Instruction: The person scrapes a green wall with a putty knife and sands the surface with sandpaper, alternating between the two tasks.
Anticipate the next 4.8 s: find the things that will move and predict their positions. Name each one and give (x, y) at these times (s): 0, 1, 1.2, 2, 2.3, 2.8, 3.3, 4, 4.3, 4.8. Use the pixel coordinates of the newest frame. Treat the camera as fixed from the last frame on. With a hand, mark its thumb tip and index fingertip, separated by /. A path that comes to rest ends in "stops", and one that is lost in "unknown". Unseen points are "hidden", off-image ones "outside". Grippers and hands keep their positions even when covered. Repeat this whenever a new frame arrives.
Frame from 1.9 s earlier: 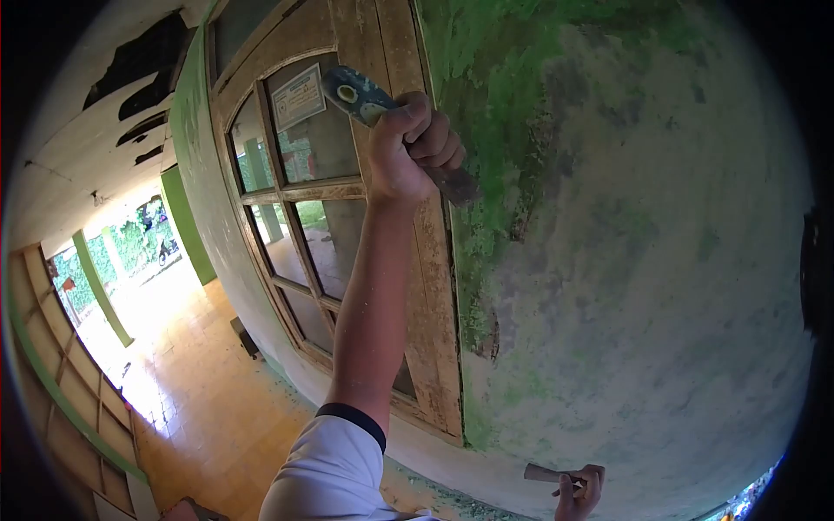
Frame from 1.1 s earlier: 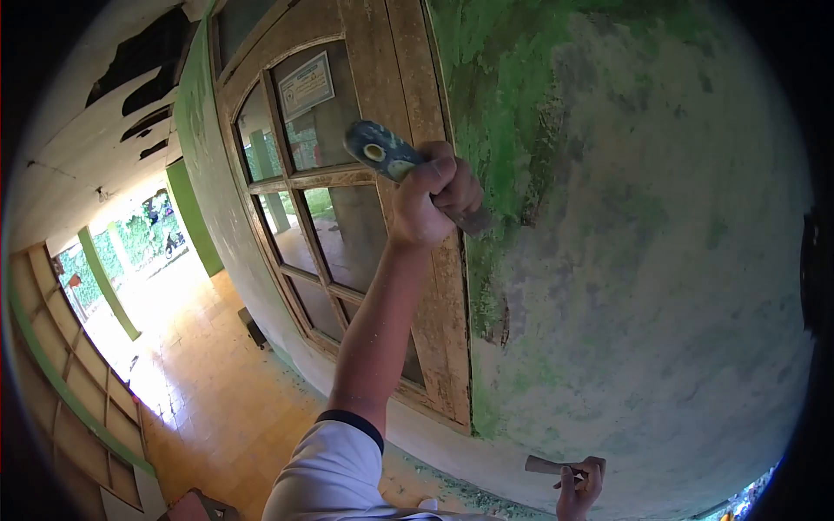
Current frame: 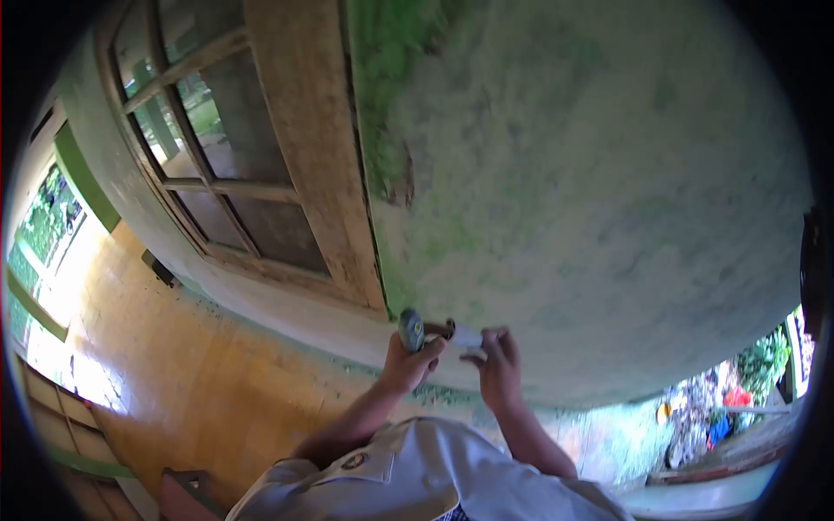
putty knife with blue-green handle: (414, 341) (372, 367) (345, 367) (268, 353) (255, 355) (258, 346) (264, 339) (267, 344) (265, 351) (269, 364)
folded piece of sandpaper: (465, 337) (407, 385) (379, 389) hidden outside outside (360, 19) (343, 79) (350, 124) (380, 226)
left hand: (442, 339)/(444, 331) (394, 388)/(404, 373) (366, 381)/(374, 367) (283, 359)/(284, 354) (270, 357)/(270, 355) (271, 348)/(275, 344) (279, 341)/(276, 336) (283, 359)/(282, 350) (278, 358)/(278, 350) (285, 373)/(288, 361)
right hand: (489, 334)/(487, 336) (425, 364)/(422, 359) (377, 374)/(370, 361) unknown

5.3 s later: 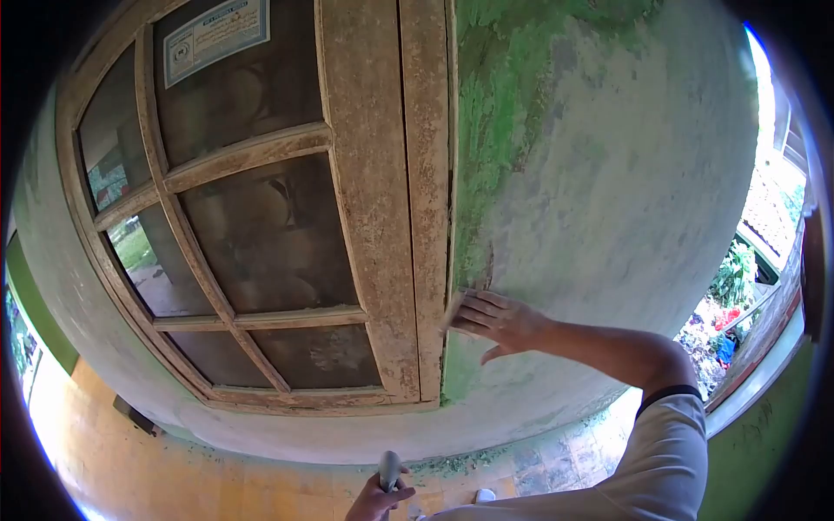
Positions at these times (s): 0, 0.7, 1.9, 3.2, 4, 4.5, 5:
putty knife with blue-green handle: (388, 482) (385, 483) (387, 490) (377, 502) (511, 259) (545, 75) (528, 53)
folded piece of sandpaper: (461, 311) (532, 47) (468, 162) (476, 323) (553, 412) (574, 396) (559, 382)
left hand: (413, 492)/(407, 473) (410, 494)/(405, 478) (400, 495)/(401, 487) (374, 490)/(389, 481) (529, 266)/(485, 260) (557, 35)/(535, 63) (541, 2)/(518, 31)
right hand: (481, 346)/(454, 305) (513, 107)/(529, 39) (473, 226)/(451, 159) (496, 338)/(481, 323) (556, 425)/(558, 426) (575, 406)/(581, 410) (563, 391)/(567, 395)

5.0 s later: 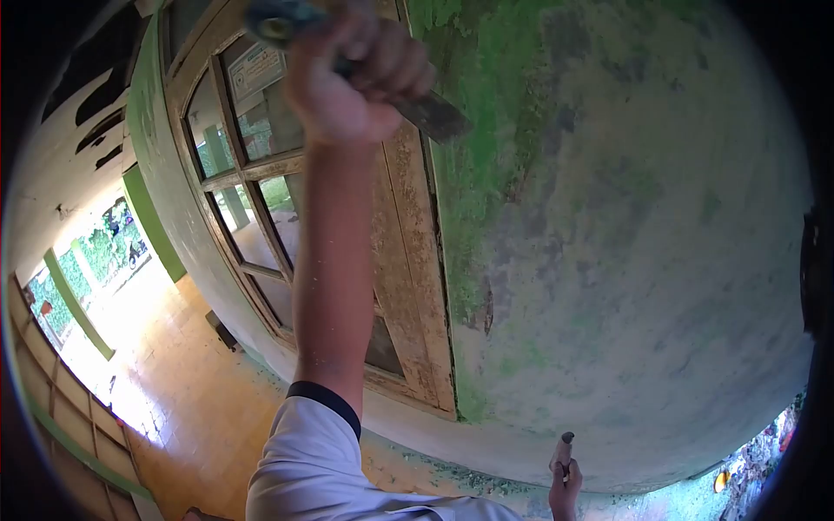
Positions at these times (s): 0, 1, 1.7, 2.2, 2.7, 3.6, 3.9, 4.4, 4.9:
putty knife with blue-green handle: (362, 72) (384, 63) (326, 62) (348, 63) (373, 55) (409, 97) (356, 107) (412, 117) (315, 139)
folded piece of sandpaper: (563, 455) (566, 449) (563, 454) (562, 457) (565, 459) (556, 463) (555, 461) (561, 470) (563, 471)
left hand: (330, 10)/(341, 53) (409, 32)/(386, 65) (318, 16)/(317, 59) (378, 24)/(370, 65) (385, 20)/(369, 63) (391, 64)/(380, 96) (367, 75)/(359, 107) (402, 80)/(393, 114) (332, 107)/(339, 135)

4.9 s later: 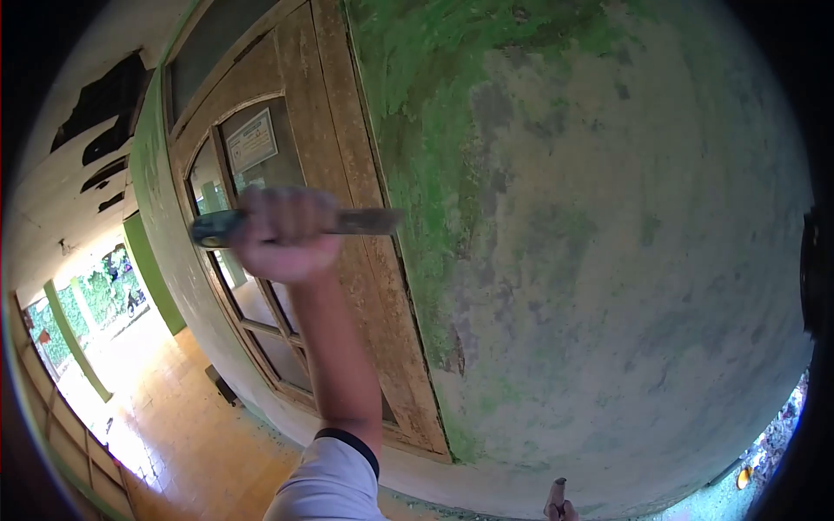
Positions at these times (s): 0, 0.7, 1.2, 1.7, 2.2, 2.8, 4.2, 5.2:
putty knife with blue-green handle: (297, 225) (266, 237) (275, 219) (370, 409) (380, 464) (356, 451) (415, 229) (324, 257)
folded piece of sandpaper: (556, 498) (547, 502) (525, 504) (472, 496) (416, 477) (367, 428) (326, 428) (353, 432)
left hand: (306, 203)/(314, 221) (235, 234)/(250, 248) (259, 204)/(276, 219) (374, 442)/(362, 422) (384, 475)/(397, 474) (369, 461)/(373, 443) (333, 447)/(335, 444) (352, 452)/(352, 451)
right hand: (553, 505)/(556, 511) (544, 509)/(545, 516) (522, 510)/(527, 516) (467, 506)/(472, 510) (416, 481)/(419, 477) (344, 458)/(362, 443) (448, 186)/(422, 219) (439, 419)/(457, 488)

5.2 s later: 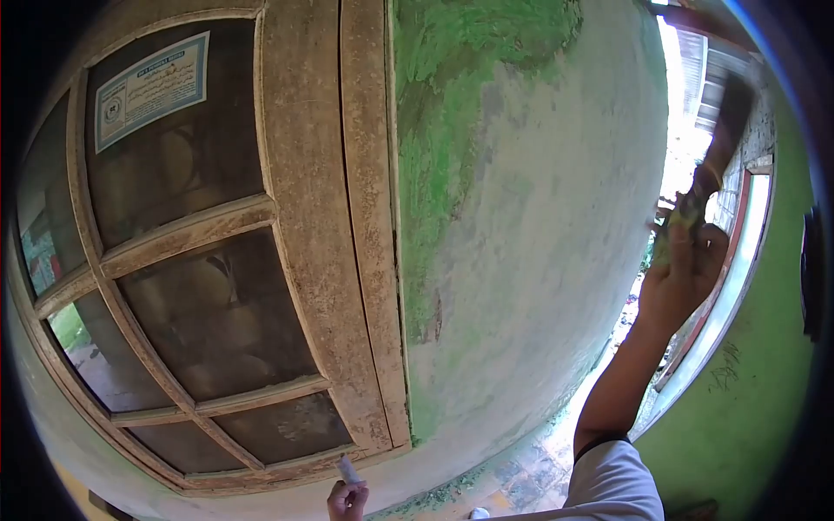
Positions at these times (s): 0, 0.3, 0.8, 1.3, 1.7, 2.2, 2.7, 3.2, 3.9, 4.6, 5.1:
putty knife with blue-green handle: (704, 180) (526, 267) (473, 233) (456, 206) (467, 206) (463, 159) (480, 222) (502, 102) (492, 95) (498, 93) (507, 128)
folded piece of sandpaper: (348, 472) (358, 481) (375, 510) outside (379, 514) (393, 504) (388, 509) (380, 492) (313, 414) (308, 415) (303, 408)
left hand: (367, 489)/(365, 489) (374, 501)/(375, 497) outside outside outside outside/(409, 518) outside (391, 508)/(394, 505) (313, 426)/(303, 441) (305, 431)/(301, 422) (294, 413)/(292, 437)
right hand: (674, 225)/(696, 215) (531, 293)/(542, 243) (457, 215)/(450, 160) (444, 197)/(443, 151) (459, 208)/(449, 155) (442, 142)/(442, 100) (457, 196)/(453, 153) (465, 69)/(468, 48) (459, 65)/(459, 36) (460, 62)/(463, 35) (470, 89)/(470, 56)

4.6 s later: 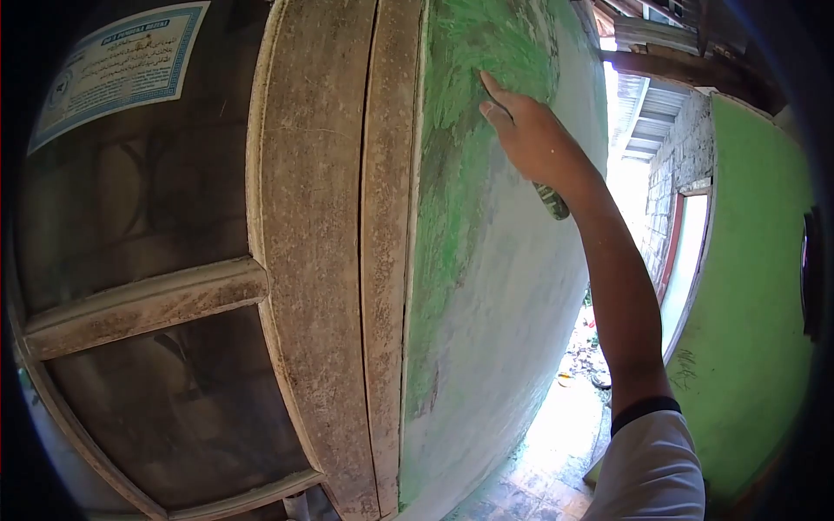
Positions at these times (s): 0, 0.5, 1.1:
putty knife with blue-green handle: (523, 152) (529, 191) (532, 127)
left hand: outside/(290, 515) (291, 513)/outside (295, 509)/outside
right hand: (492, 114)/(490, 84) (497, 145)/(494, 108) (498, 89)/(493, 59)

